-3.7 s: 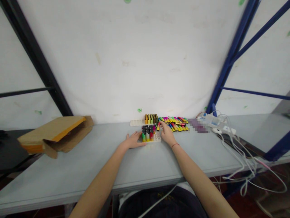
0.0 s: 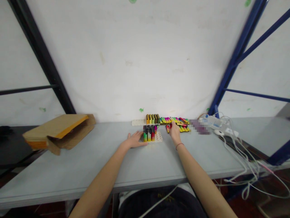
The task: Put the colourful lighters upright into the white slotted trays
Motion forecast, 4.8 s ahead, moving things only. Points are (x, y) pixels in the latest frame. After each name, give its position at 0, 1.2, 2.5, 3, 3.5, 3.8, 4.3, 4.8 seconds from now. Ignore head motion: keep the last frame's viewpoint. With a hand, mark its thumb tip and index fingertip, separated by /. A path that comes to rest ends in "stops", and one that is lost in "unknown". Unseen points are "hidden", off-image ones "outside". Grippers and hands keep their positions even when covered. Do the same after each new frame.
red gradient lighter: (171, 126) (156, 130) stops
right hand: (171, 122)/(168, 126) (163, 129)/(158, 125) (165, 125)/(163, 128) (168, 125)/(167, 131) (170, 123)/(168, 130) stops

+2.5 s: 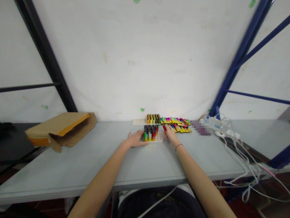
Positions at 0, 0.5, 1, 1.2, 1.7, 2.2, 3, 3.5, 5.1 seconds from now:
red gradient lighter: (165, 130) (169, 130) (170, 129) (172, 129) (171, 129) (166, 130) (157, 132) stops
right hand: (166, 125)/(164, 128) (169, 125)/(168, 131) (171, 124)/(169, 130) stops

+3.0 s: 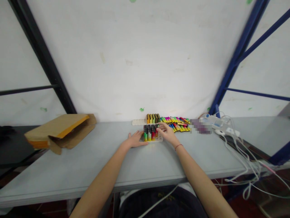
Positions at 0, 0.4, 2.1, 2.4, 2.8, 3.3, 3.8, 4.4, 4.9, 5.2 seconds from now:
blue gradient lighter: hidden (171, 127) hidden hidden hidden (170, 125) (159, 132) (156, 133) stops
right hand: (159, 129)/(158, 125) (169, 131)/(171, 130) unknown

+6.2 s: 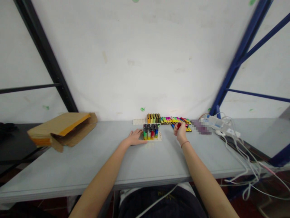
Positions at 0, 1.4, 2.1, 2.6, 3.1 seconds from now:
red gradient lighter: (179, 126) (174, 125) (159, 132) (156, 136) (156, 136)
right hand: (181, 120)/(178, 127) (175, 119)/(173, 126) (159, 134)/(159, 131) (164, 126)/(162, 131) (172, 130)/(174, 130)

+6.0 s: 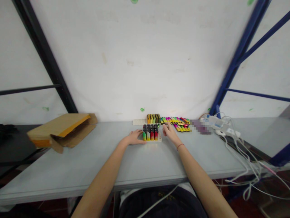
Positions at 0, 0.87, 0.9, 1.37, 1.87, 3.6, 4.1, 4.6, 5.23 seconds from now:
magenta gradient lighter: hidden hidden hidden hidden (172, 127) hidden hidden hidden (160, 130)

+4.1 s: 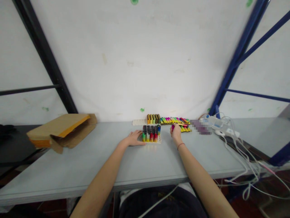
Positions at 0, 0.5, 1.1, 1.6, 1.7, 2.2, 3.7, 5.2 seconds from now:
green gradient lighter: hidden hidden hidden hidden hidden (177, 128) (174, 127) (159, 134)

